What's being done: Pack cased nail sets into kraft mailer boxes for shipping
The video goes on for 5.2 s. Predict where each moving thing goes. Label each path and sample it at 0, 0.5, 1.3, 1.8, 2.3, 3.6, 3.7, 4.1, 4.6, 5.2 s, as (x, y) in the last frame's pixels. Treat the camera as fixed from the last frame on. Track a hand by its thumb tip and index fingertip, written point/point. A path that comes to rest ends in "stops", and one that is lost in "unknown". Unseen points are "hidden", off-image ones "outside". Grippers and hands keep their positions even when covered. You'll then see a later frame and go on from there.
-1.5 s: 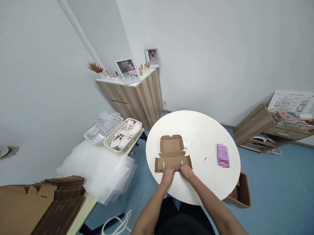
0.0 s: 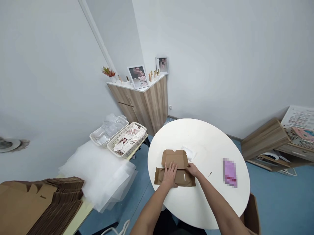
kraft mailer box: (176, 169) (175, 169) (173, 170) (172, 171) (172, 169) (173, 172) (173, 172) (173, 172) (172, 165) (169, 161)
left hand: (178, 188)/(179, 165) (178, 187)/(177, 163) (179, 191)/(177, 166) (179, 190)/(176, 167) (177, 190)/(175, 167) (163, 179)/(164, 181) (166, 179)/(166, 180) (164, 180)/(164, 174) (172, 181)/(170, 166) (170, 178)/(165, 160)
right hand: (185, 168)/(184, 168) (195, 172)/(193, 177) (184, 177)/(186, 179) (186, 178)/(186, 179) (178, 191)/(175, 167) (181, 194)/(176, 168) (181, 194)/(176, 168) (181, 194)/(176, 168) (180, 187)/(174, 164) (186, 154)/(191, 151)

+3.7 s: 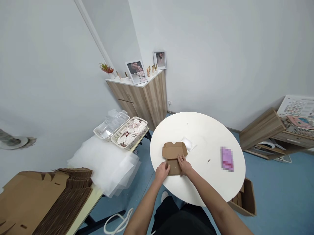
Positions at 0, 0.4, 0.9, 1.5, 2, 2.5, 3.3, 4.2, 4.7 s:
kraft mailer box: (174, 160) (174, 160) (172, 154) (169, 150) (171, 148) (179, 149) (181, 150) (181, 156) (181, 161)
white foam-wrapped packet: (188, 144) (188, 144) (188, 144) (185, 142) (185, 138) (178, 159) (180, 160) (180, 160) hidden
left hand: (168, 165)/(168, 167) (165, 167)/(166, 162) (173, 168)/(170, 154) (172, 165)/(166, 150) (172, 162)/(167, 147) (179, 166)/(174, 147) (168, 140)/(167, 140) (173, 153)/(173, 146) (174, 171)/(172, 158)
right hand: (182, 178)/(177, 157) (181, 178)/(176, 157) (180, 172)/(174, 153) (186, 143)/(190, 141) (186, 139)/(187, 137) (181, 159)/(178, 155) unknown

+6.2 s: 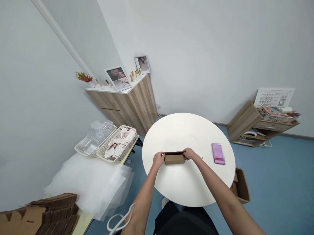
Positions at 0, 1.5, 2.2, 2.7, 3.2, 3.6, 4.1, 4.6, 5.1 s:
kraft mailer box: (175, 158) (177, 162) (251, 189) (259, 188) (227, 168) (221, 165) (224, 166) (239, 170) hidden
left hand: (163, 154)/(165, 153) (168, 163)/(172, 154) (241, 188)/(251, 183) (255, 190)/(264, 188) (224, 173)/(228, 170) (219, 169)/(222, 166) (226, 174)/(226, 170) unknown
right hand: (184, 155)/(183, 157) (185, 167)/(183, 162) (265, 201)/(260, 189) (271, 190)/(267, 193) (233, 172)/(234, 172) (228, 172)/(228, 169) (230, 174)/(226, 170) (255, 186)/(248, 184) (236, 194)/(228, 190)

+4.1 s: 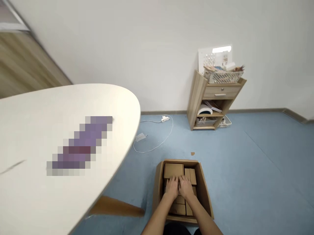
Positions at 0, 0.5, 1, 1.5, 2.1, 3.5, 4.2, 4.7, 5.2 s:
kraft mailer box: (174, 171) (164, 185) hidden hidden hidden hidden hidden hidden hidden
right hand: (181, 184)/(178, 178) (196, 234)/(183, 223) unknown

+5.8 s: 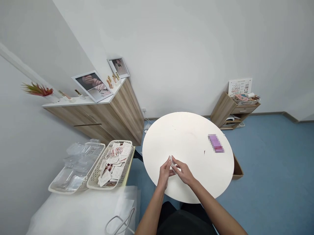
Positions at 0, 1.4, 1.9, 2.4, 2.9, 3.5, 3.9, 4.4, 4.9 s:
clear plastic nail case: (171, 163) (172, 162) (172, 154) (171, 154) (171, 154) (171, 154) (171, 152) (173, 157) (173, 158)
card of reddish press-on nails: hidden hidden hidden (106, 172) (116, 159) (164, 154) (167, 153) (169, 155) (169, 154)
left hand: (171, 160)/(171, 157) (173, 178)/(172, 167) (135, 169)/(135, 161) (102, 174)/(104, 171) (112, 161)/(112, 158) (162, 156)/(162, 151) (166, 163)/(164, 153) (166, 165)/(166, 155) (175, 173)/(175, 161)
right hand: (173, 166)/(171, 156) (177, 176)/(172, 167) (168, 165)/(168, 158) (155, 167)/(153, 162) (158, 163)/(155, 157) (179, 164)/(177, 157) (180, 165)/(177, 157) (180, 176)/(176, 166) (180, 164)/(179, 156)

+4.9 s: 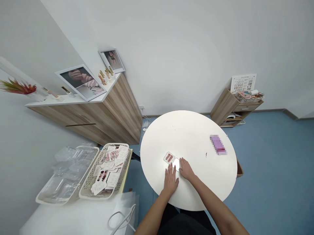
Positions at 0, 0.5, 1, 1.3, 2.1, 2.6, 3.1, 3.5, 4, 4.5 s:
clear plastic nail case: (173, 161) (174, 165) (171, 159) (172, 157) (171, 156) (173, 149) (173, 151) stops
card of reddish press-on nails: (169, 158) (173, 159) (171, 157) (172, 156) (171, 156) (173, 149) (173, 151) stops
white foam wrapping sheet: hidden hidden hidden hidden hidden (95, 234) (95, 234) outside outside (112, 220)
left hand: (175, 178)/(175, 165) (173, 177)/(174, 170) (171, 166)/(173, 163) (170, 168)/(171, 157) (171, 168)/(172, 159) (156, 181)/(157, 174) outside outside outside (131, 203)/(134, 190)
right hand: (181, 169)/(179, 160) (181, 180)/(177, 174) (179, 163)/(177, 164) (177, 157)/(174, 153) (175, 168)/(172, 158) (178, 157)/(172, 149) (147, 192)/(139, 188) (121, 226)/(111, 223) (103, 232)/(100, 234) (142, 182)/(139, 185)

